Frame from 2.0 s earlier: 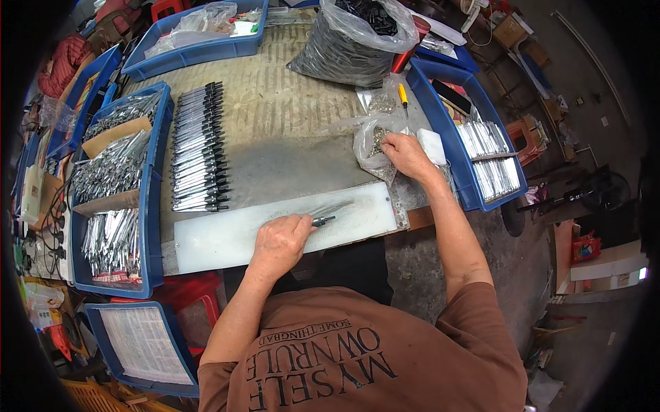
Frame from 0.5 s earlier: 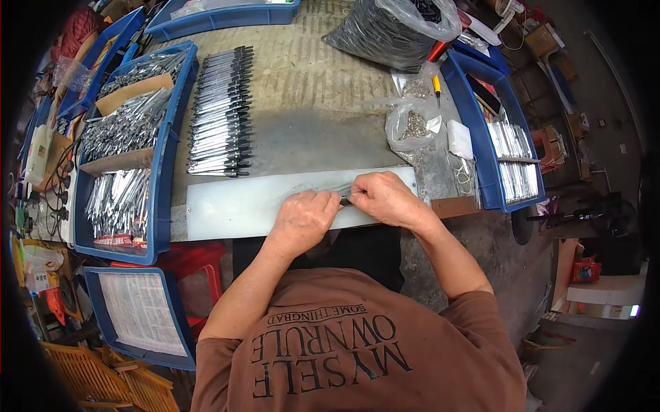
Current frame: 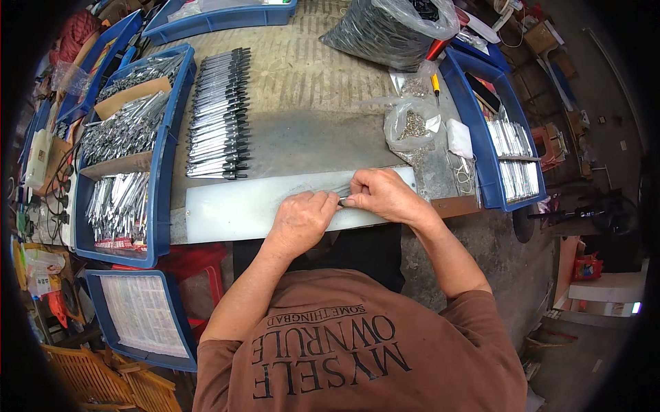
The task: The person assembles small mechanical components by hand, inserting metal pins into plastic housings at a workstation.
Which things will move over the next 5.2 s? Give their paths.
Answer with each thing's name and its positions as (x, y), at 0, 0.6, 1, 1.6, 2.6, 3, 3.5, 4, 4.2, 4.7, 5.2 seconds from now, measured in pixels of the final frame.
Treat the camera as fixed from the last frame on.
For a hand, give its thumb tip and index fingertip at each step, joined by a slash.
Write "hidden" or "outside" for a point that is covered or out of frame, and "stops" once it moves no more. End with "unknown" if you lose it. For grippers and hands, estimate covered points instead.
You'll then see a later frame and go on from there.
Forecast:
right hand: (353, 196)/(363, 193) (413, 125)/(413, 123) (412, 131)/(411, 131) (409, 131)/(411, 131) (412, 131)/(414, 131) (415, 129)/(416, 130) (359, 200)/(361, 199) (356, 202)/(359, 200) (353, 202)/(360, 200) (348, 203)/(358, 193) (352, 197)/(353, 192)

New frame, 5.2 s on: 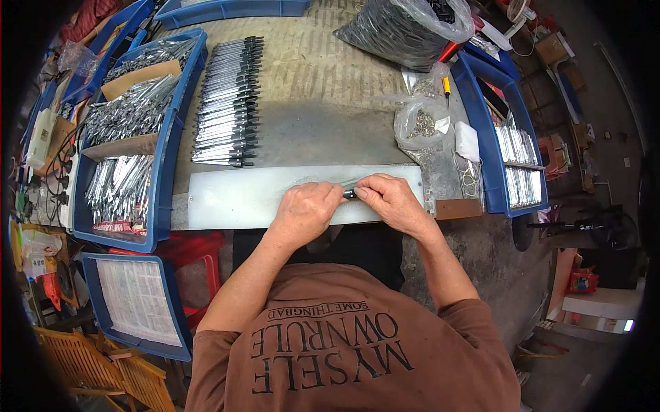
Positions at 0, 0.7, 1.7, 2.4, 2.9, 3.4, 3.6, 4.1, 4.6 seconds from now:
bunch of clear pens with black grips: (346, 194) (345, 191) (222, 161) (241, 73) (252, 39) (252, 44) (252, 46) (255, 39) hidden
left hand: (343, 202)/(337, 193) (341, 198)/(332, 192) (221, 165)/(220, 151) (240, 80)/(243, 71) (246, 44)/(250, 40) (244, 47)/(248, 43) (244, 47)/(247, 44) (251, 45)/(253, 32) (178, 164)/(171, 148)
right hand: (359, 191)/(359, 187) (362, 187)/(363, 183) (364, 186)/(366, 185) (364, 189)/(366, 188) (368, 196)/(369, 196) (367, 198)/(369, 197) (366, 197)/(369, 197) (367, 196)/(369, 196) (371, 187)/(370, 186)

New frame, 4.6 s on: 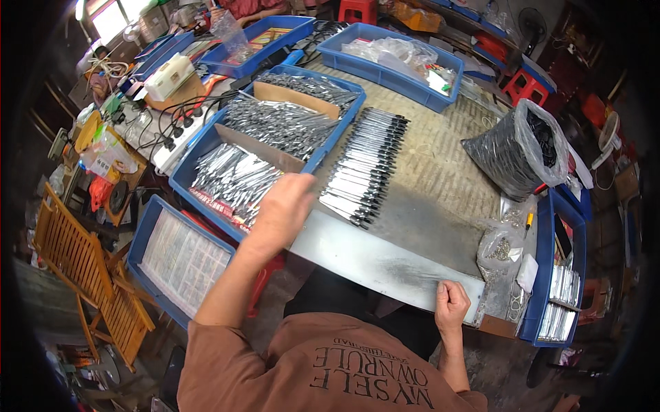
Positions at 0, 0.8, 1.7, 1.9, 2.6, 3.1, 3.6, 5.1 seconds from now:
bunch of clear pen barrels: hidden (256, 170) (397, 276) (404, 276) (385, 262) (379, 261) (396, 268) (427, 289)
thin pen refills: hidden hidden hidden hidden hidden (546, 277) (542, 268) (421, 306)
left hand: (310, 196)/(312, 180) (259, 180)/(256, 176) (405, 280)/(405, 277) (409, 278)/(407, 276) (390, 260)/(387, 262) (384, 260)/(383, 263) (400, 265)/(399, 269) (430, 289)/(432, 291)
right hand: (442, 284)/(442, 283) (443, 282)/(442, 281) (398, 299)/(398, 296) (405, 303)/(403, 300) (546, 278)/(547, 278) (544, 282)/(545, 281) (541, 270)/(541, 271) (427, 298)/(426, 298)

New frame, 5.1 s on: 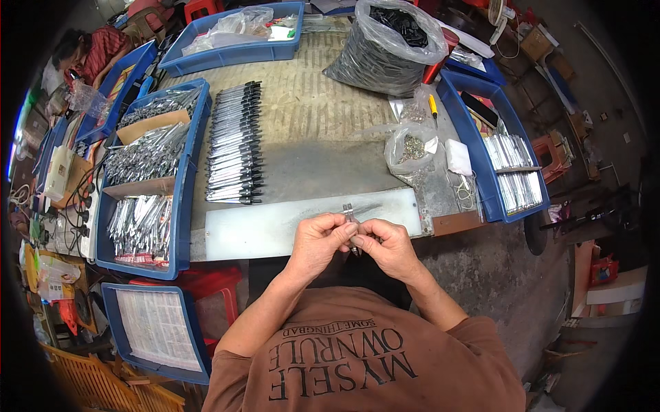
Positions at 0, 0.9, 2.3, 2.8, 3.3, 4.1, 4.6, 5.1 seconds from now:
bunch of clear pen barrels: (351, 227) (349, 225) (348, 219) (340, 216) (342, 218) (342, 215) (349, 219) (347, 229)
black rubber pen grips: hidden hidden hidden hidden hidden (384, 164) (370, 210) (361, 223)
left hand: (353, 224)/(356, 226) (353, 224)/(355, 227) (349, 220)/(347, 216) (339, 220)/(334, 218) (340, 223)/(336, 220) (341, 218)/(338, 210) (343, 225)/(342, 217) (345, 231)/(342, 224)
right hand: (355, 235)/(356, 235) (355, 235)/(356, 231) (358, 211)/(359, 218) (430, 45)/(429, 43) (404, 44)/(404, 41) (393, 151)/(390, 149) (382, 197)/(379, 197) (374, 211)/(372, 211)

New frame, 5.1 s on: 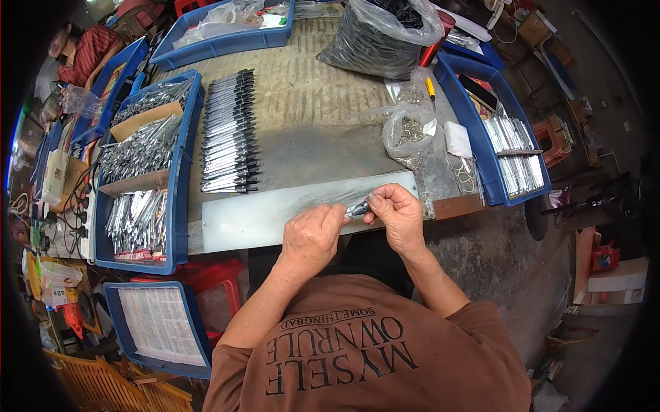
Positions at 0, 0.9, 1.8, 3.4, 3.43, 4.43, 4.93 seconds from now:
bunch of clear pen barrels: (345, 214) (348, 222) (349, 221) (349, 234) (349, 235) (349, 243) (351, 245)
black rubber pen grips: (360, 208) (362, 218) (360, 218) (360, 232) (360, 233) (359, 240) (359, 245)
left hand: (344, 216)/(341, 210) (346, 224)/(343, 217) (346, 223)/(344, 216) (347, 238)/(343, 231) (347, 237)/(344, 230) (348, 244)/(344, 237) (347, 249)/(348, 237)
right hand: (373, 195)/(371, 195) (376, 207)/(374, 208) (371, 211)/(371, 211) (365, 238)/(365, 223) (365, 239)/(366, 223) (360, 248)/(362, 233) (358, 251)/(359, 236)

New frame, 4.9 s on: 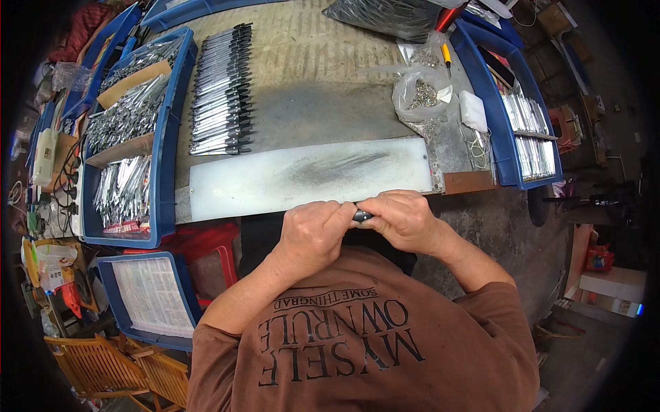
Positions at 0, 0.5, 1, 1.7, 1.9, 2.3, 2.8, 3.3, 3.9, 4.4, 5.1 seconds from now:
bunch of clear pen barrels: (353, 216) (353, 211) (353, 211) (355, 205) (357, 200) (345, 176) stops
black rubber pen grips: (362, 216) (363, 210) (364, 210) (364, 204) (367, 199) (355, 175) stops
left hand: (348, 220)/(350, 207) (348, 216)/(348, 204) (352, 216)/(348, 204) (350, 210)/(350, 196) (352, 204)/(352, 192) (344, 181)/(341, 174) unknown
right hand: (360, 224)/(362, 207) (364, 219)/(365, 198) (369, 219)/(374, 202) (372, 212)/(371, 194) (374, 207)/(374, 184) (419, 130)/(418, 120) (418, 103)/(418, 102) (421, 102)/(422, 103) (424, 99)/(425, 101) (408, 155)/(414, 153) (412, 156)/(412, 154)

